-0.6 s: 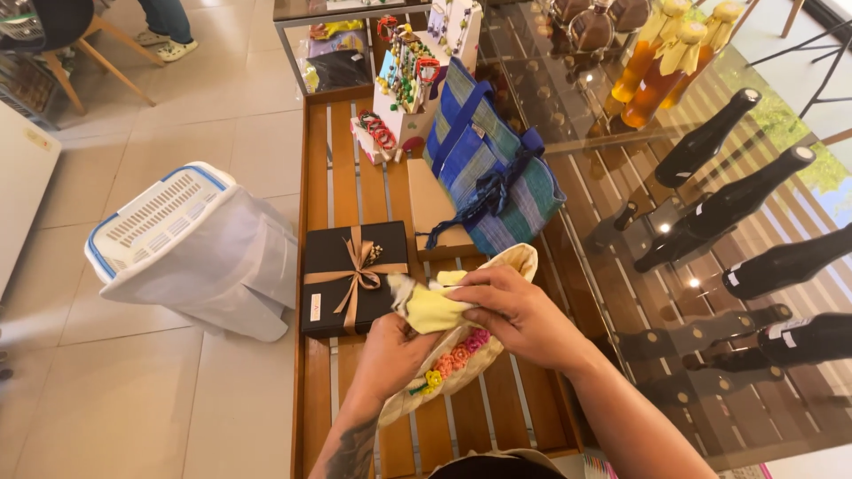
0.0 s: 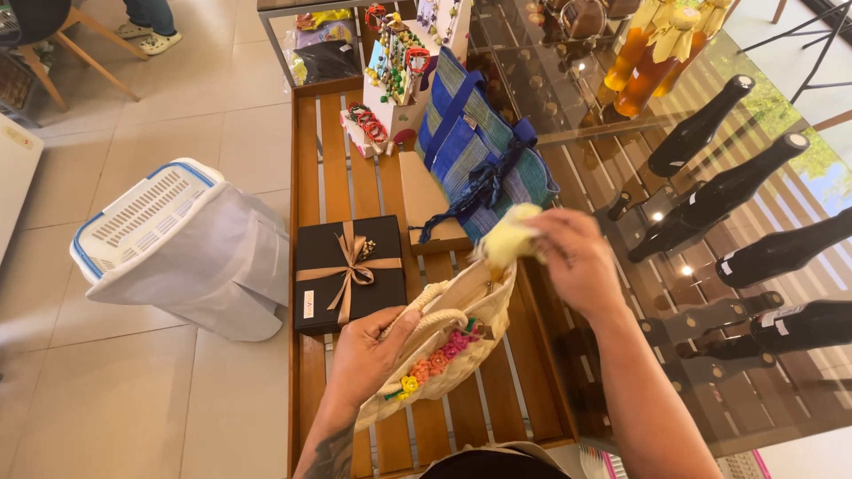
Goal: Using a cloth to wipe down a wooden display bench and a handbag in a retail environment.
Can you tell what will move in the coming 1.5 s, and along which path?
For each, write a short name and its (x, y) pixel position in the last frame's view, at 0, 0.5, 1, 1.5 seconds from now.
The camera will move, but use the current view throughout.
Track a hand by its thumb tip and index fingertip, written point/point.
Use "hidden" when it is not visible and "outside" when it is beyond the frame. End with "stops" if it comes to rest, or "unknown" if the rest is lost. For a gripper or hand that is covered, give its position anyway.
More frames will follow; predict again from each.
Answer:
pale yellow cloth: (510, 238) (513, 235) (487, 237) (399, 312)
left hand: (415, 315)/(423, 312) (389, 310)/(401, 309) (375, 310)/(388, 307) (390, 328)/(402, 336)
right hand: (533, 245)/(524, 224) (529, 249)/(523, 233) (504, 249)/(497, 234) (441, 311)/(416, 296)

